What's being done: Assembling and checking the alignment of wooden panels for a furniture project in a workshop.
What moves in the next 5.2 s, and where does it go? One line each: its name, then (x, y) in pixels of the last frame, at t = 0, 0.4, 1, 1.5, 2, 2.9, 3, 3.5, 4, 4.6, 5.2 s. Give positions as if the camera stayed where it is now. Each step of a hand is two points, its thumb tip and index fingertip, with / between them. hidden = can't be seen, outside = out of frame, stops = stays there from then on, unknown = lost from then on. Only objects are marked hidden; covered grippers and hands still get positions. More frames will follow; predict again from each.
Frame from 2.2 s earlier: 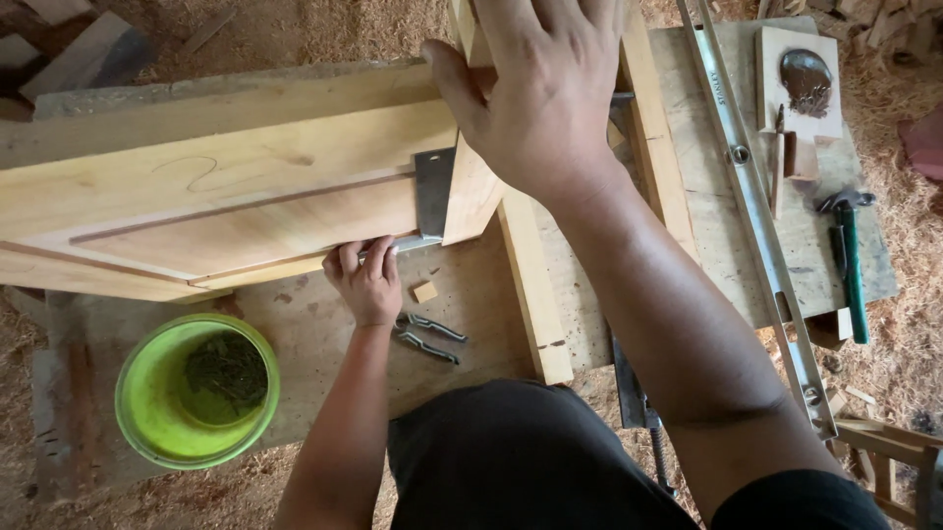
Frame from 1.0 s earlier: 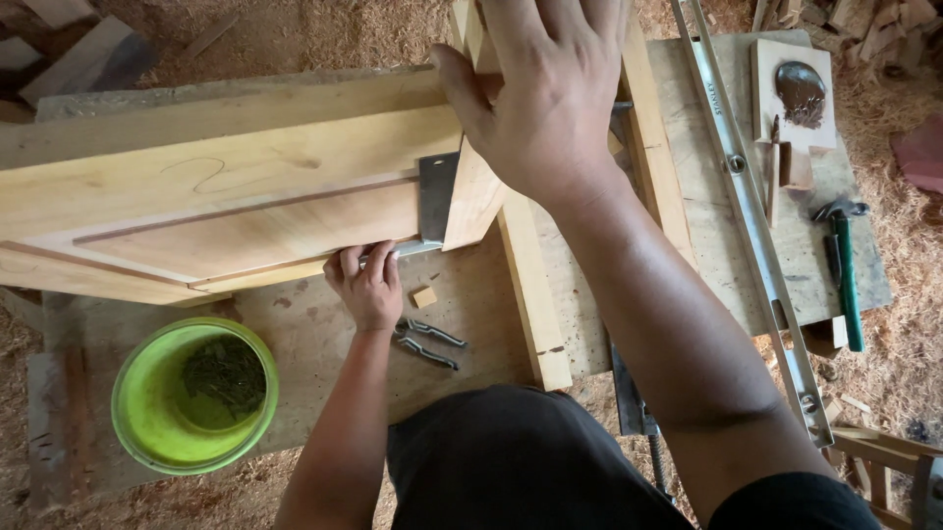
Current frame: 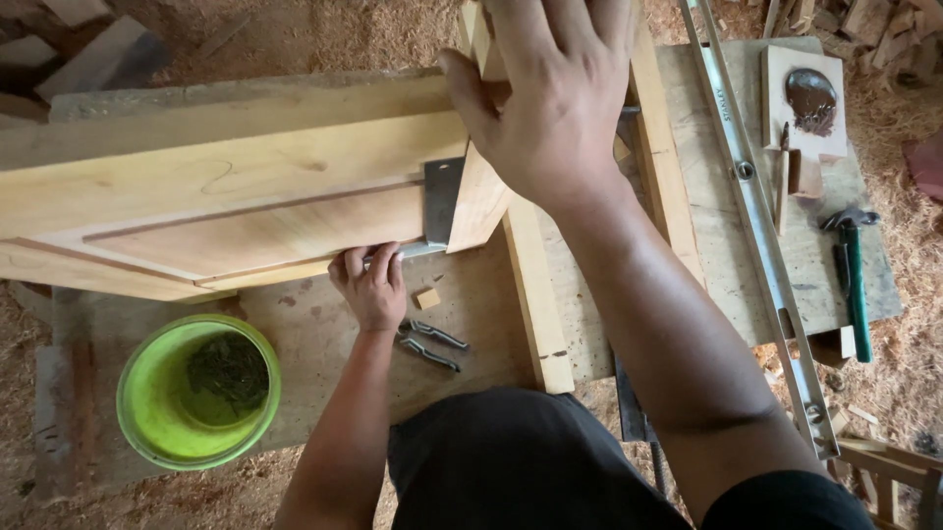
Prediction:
wooden framed raised panel: (280, 215) (286, 214) (275, 208) (268, 203) (268, 196) (220, 122) (226, 128) (202, 68) (233, 107) (155, 83) (166, 69)
metal try square: (439, 221) (440, 221) (456, 304) (451, 375) (398, 380) stops
left hand: (401, 256)/(396, 248) (402, 256)/(398, 247) (409, 352)/(407, 343) (408, 390)/(407, 385) (111, 278)/(60, 265) outside outside outside outside outside outside

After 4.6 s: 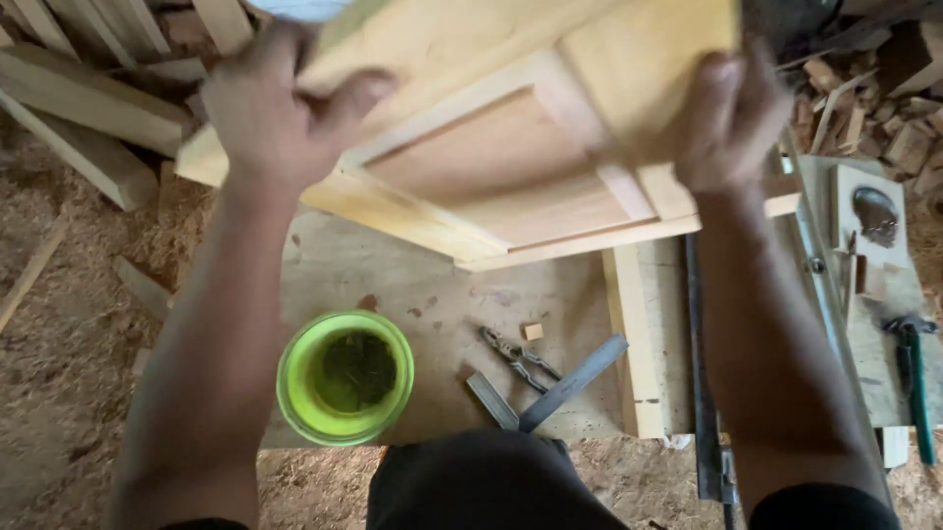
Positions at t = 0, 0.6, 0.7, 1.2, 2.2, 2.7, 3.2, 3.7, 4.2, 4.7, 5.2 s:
wooden framed raised panel: (501, 155) (509, 147) (506, 161) (455, 169) (518, 224) (507, 239) (515, 245) (524, 246) (526, 242) (540, 249) (550, 239)
metal try square: (550, 400) (550, 400) (550, 400) (550, 400) (550, 400) (550, 400) (569, 400) (695, 318) (648, 220) (635, 238) (661, 265)
left hand: (382, 93)/(324, 71) (418, 98)/(347, 61) (408, 98)/(342, 71) (289, 124)/(262, 98) (357, 236)/(351, 219) (336, 200)/(316, 164) (326, 202)/(249, 153) (400, 219)/(380, 185) (539, 298)/(533, 261) (541, 306)/(544, 291) (558, 299)/(567, 287)
right hand: (733, 66)/(708, 87) (746, 79)/(710, 100) (773, 122)/(734, 98) (795, 194)/(729, 149) (833, 140)/(793, 120) (662, 333)/(665, 338) (544, 417)/(552, 425) (635, 351)/(634, 345) (594, 246)/(599, 237) (811, 175)/(795, 174) (798, 139)/(797, 155)

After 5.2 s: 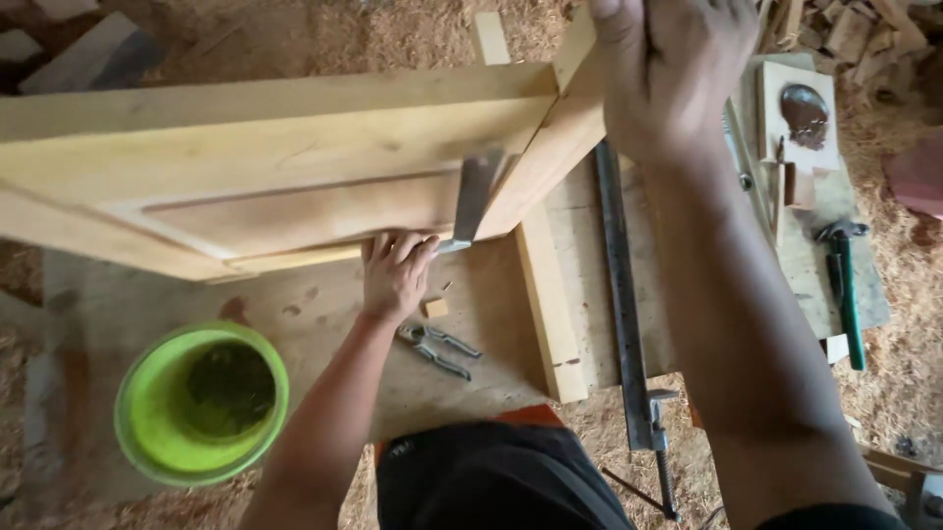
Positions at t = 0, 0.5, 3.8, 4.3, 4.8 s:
wooden framed raised panel: (309, 199) (338, 185) hidden hidden (381, 184)
left hand: (431, 257)/(438, 242) (436, 242)/(436, 239) (428, 232)/(428, 243) stops

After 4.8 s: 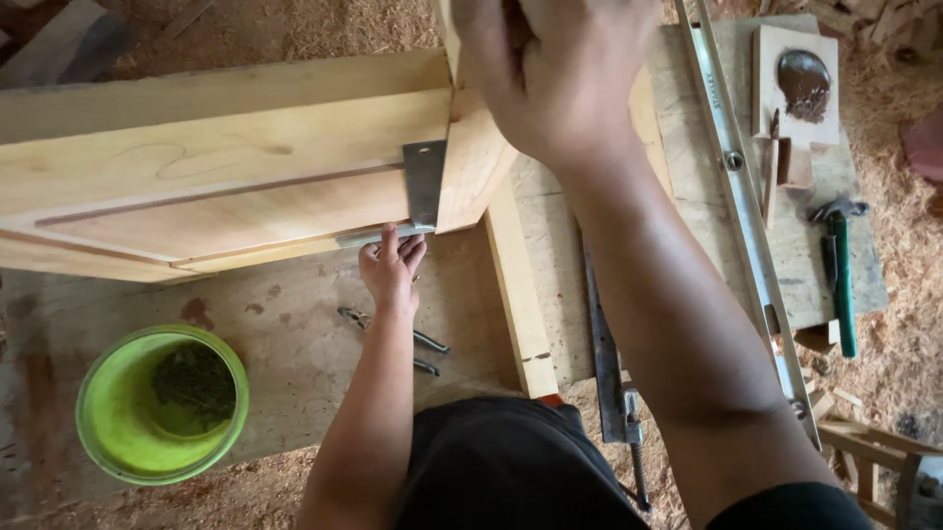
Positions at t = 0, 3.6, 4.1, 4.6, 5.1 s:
wooden framed raised panel: (258, 199) outside hidden outside outside
metal try square: (424, 202) outside hidden hidden hidden

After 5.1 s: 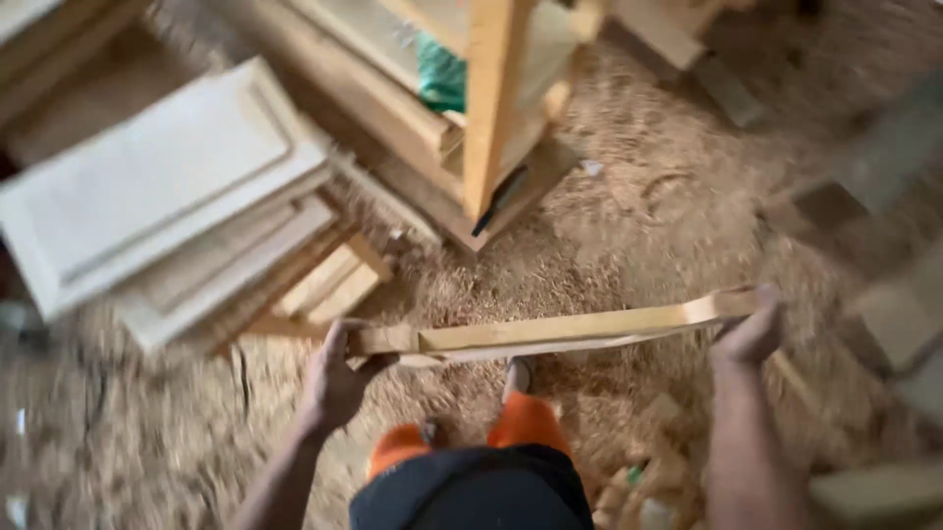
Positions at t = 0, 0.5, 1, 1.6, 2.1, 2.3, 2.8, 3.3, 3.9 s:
wooden framed raised panel: (548, 336) (426, 340) (357, 332) (349, 309) (353, 313) (350, 314) (346, 323) stops
left hand: (393, 363)/(369, 333) (303, 433)/(283, 427) (265, 417)/(252, 416) (270, 365)/(264, 363) (275, 362)/(266, 366) (271, 361)/(266, 365) (335, 444)/(312, 447) (303, 394)/(302, 393) outside
right hand: (769, 291)/(744, 291) (534, 224)/(520, 244) (442, 222)/(446, 227) (411, 227)/(416, 230) (412, 231)/(412, 223) (412, 239)/(412, 229) (437, 316)/(445, 307) (490, 357)/(500, 356) (493, 379)/(501, 383)

